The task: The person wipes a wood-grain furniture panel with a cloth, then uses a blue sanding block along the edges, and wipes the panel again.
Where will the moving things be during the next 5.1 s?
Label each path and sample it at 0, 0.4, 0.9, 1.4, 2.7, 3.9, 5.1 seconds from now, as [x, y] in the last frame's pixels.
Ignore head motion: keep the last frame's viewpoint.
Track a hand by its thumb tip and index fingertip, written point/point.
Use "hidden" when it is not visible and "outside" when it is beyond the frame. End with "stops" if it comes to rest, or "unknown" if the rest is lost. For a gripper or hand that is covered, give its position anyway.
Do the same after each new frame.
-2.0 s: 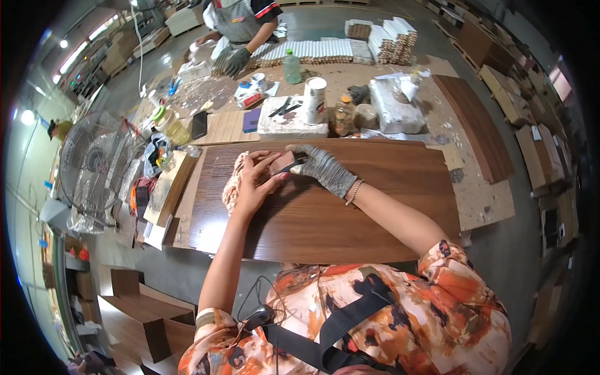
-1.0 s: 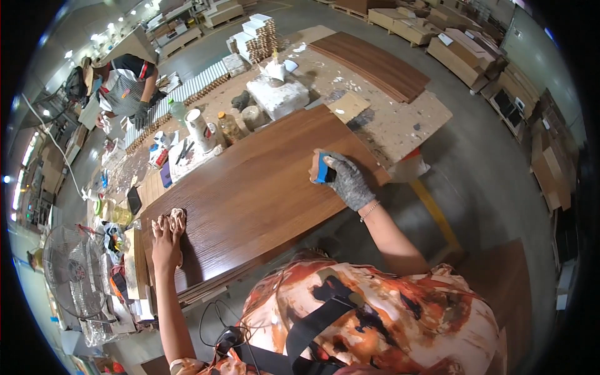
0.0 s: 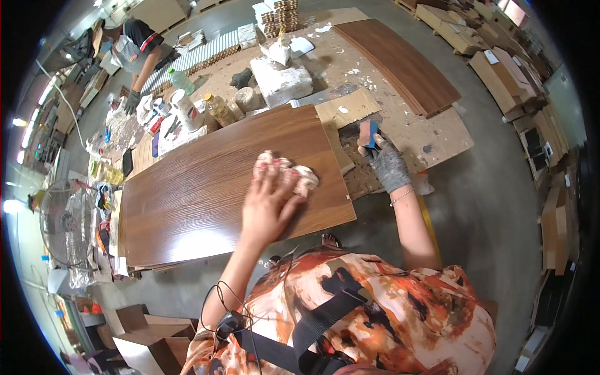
crumpled cream cloth: [285, 174] [230, 172] [228, 173] [228, 173] [229, 173] [319, 106] [357, 196]
blue sanding block: [367, 134] [321, 105] [323, 111] [328, 124] [358, 207] [383, 227] [388, 214]
left hand: [297, 198]/[295, 176] [239, 187]/[230, 170] [237, 187]/[230, 172] [237, 186]/[228, 170] [235, 185]/[227, 170] [315, 115]/[317, 105] [337, 236]/[356, 200]
right hand: [378, 135]/[371, 129] [324, 109]/[320, 98] [328, 116]/[324, 105] [335, 130]/[331, 117] [367, 216]/[363, 199] [386, 239]/[391, 221] [392, 226]/[395, 208]

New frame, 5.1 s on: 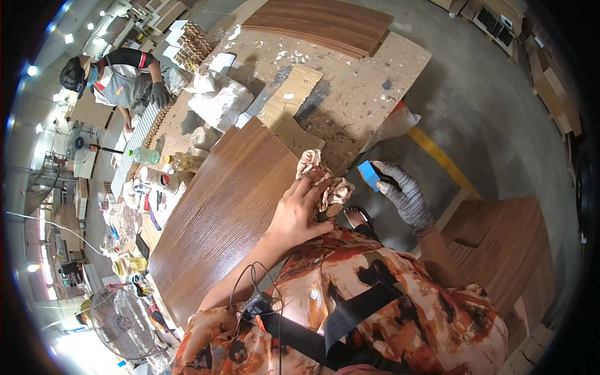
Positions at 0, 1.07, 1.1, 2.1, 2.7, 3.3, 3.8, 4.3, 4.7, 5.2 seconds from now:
crumpled cream cloth: [323, 180] [305, 180] [306, 178] [211, 204] [189, 254] stops
blue sanding block: [370, 175] [369, 161] [366, 161] [353, 124] [335, 145] [355, 179] [283, 245] [287, 242] [310, 218] [347, 177]
brown wood-grain panel: [231, 208] [231, 208] [231, 208] [231, 208] [228, 221] stops
left hand: [331, 223]/[330, 180] [306, 205]/[313, 182] [305, 201]/[310, 175] [211, 216]/[206, 203] [201, 262]/[192, 252] stops
right hand: [380, 185]/[375, 165] [378, 169]/[374, 152] [376, 169]/[371, 151] [361, 127]/[353, 114] [341, 152]/[327, 134] [352, 189]/[361, 169] [288, 254]/[282, 237] [292, 251]/[287, 233] [312, 228]/[313, 208] [345, 186]/[353, 166]

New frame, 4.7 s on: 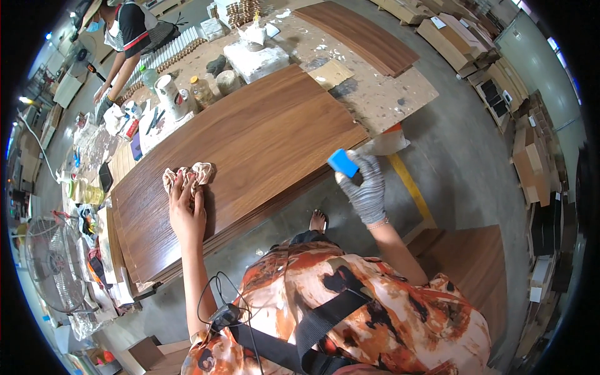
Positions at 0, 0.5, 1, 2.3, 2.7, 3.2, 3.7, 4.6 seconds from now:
crumpled cream cloth: [189, 175] [189, 176] [176, 201] [137, 239] [136, 233] [316, 145] [313, 158] [178, 243]
blue sanding block: [343, 163] [377, 142] [350, 147] [294, 190] [367, 142] [375, 122] [377, 119] [296, 129]
left hand: [197, 191]/[192, 176] [197, 191]/[192, 177] [181, 218]/[178, 203] [143, 248]/[139, 239] [140, 243]/[138, 237] [315, 168]/[320, 146] [316, 189]/[317, 163] [193, 265]/[182, 251]
right hand: [339, 175]/[351, 153] [373, 150]/[385, 135] [347, 158]/[356, 138] [292, 200]/[299, 177] [361, 151]/[372, 134] [376, 131]/[380, 116] [378, 128]/[380, 113] [297, 143]/[299, 118]

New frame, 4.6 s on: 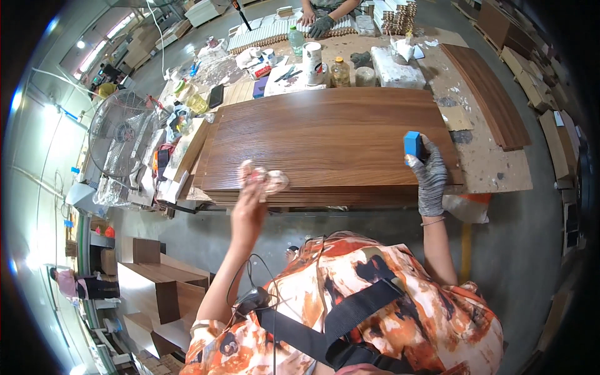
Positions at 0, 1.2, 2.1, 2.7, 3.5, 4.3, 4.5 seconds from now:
crumpled cream cloth: [262, 178] [193, 242] [208, 215] [201, 212] [274, 147] [315, 176] [276, 177]
blue sanding block: [412, 145] [224, 192] [269, 192] [330, 193] [431, 137] stops
left hand: [262, 203]/[261, 187] [187, 239]/[194, 239] [200, 211]/[207, 213] [191, 207]/[198, 206] [265, 164]/[271, 151] [302, 202]/[316, 186] [267, 202]/[278, 185]
right hand: [408, 157]/[419, 139] [221, 203]/[225, 184] [263, 201]/[276, 184] [319, 200]/[339, 188] [433, 137]/[432, 146] [438, 136]/[436, 138] [438, 136]/[437, 139]

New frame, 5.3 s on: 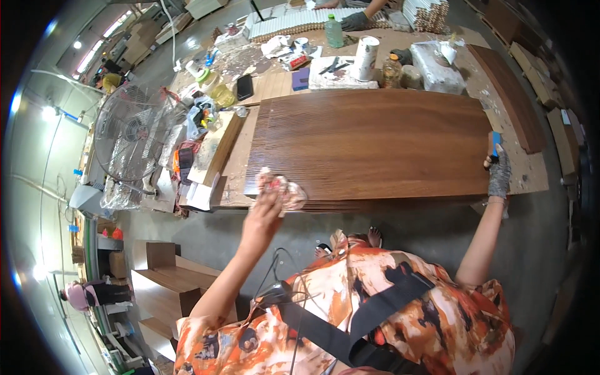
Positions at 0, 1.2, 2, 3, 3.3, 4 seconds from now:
crumpled cream cloth: [279, 190] [442, 162] [442, 155] [290, 148] [289, 147] [322, 144]
blue sanding block: [494, 144] [533, 210] [525, 178] [470, 120] [466, 120] [348, 106]
left hand: [279, 218]/[281, 202] [437, 187]/[447, 169] [441, 176]/[446, 159] [303, 161]/[297, 147] [303, 160]/[297, 145] [337, 160]/[332, 143]
right hand: [497, 147]/[494, 146] [537, 214]/[530, 206] [528, 182]/[521, 175] [474, 120]/[469, 123] [472, 120]/[467, 120] [353, 100]/[347, 105]

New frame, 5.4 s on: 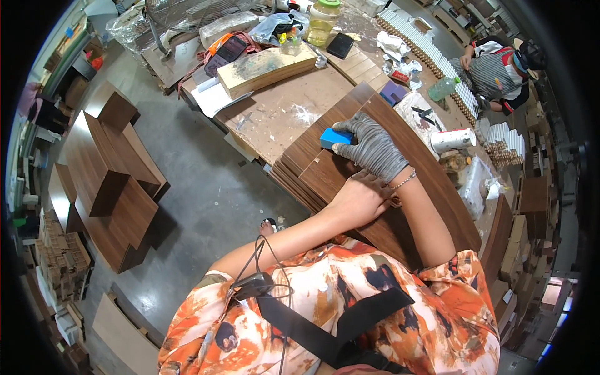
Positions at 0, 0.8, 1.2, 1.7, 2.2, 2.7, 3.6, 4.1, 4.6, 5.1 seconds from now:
crumpled cream cloth: [380, 187] [381, 189] [386, 179] [387, 178] [388, 178] [385, 177] [372, 98] [345, 133] [309, 177] [237, 175]
blue sanding block: [336, 139] [333, 139] [367, 103] [365, 101] [379, 88] [381, 82] [409, 107] [409, 108] [410, 109] [424, 117]
left hand: [387, 204]/[379, 196] [384, 203]/[386, 191] [386, 201]/[394, 186] [385, 201]/[393, 186] [387, 200]/[394, 185] [384, 199]/[391, 184] [369, 107]/[372, 98] [334, 144]/[345, 133] [293, 190]/[305, 173] [225, 174]/[227, 168]
right hand: [332, 151]/[334, 127] [335, 149]/[336, 129] [363, 106]/[367, 97] [363, 105]/[367, 96] [375, 91]/[379, 84] [383, 86]/[387, 80] [412, 110]/[409, 105] [414, 110]/[410, 104] [415, 110]/[411, 105] [431, 121]/[423, 119]

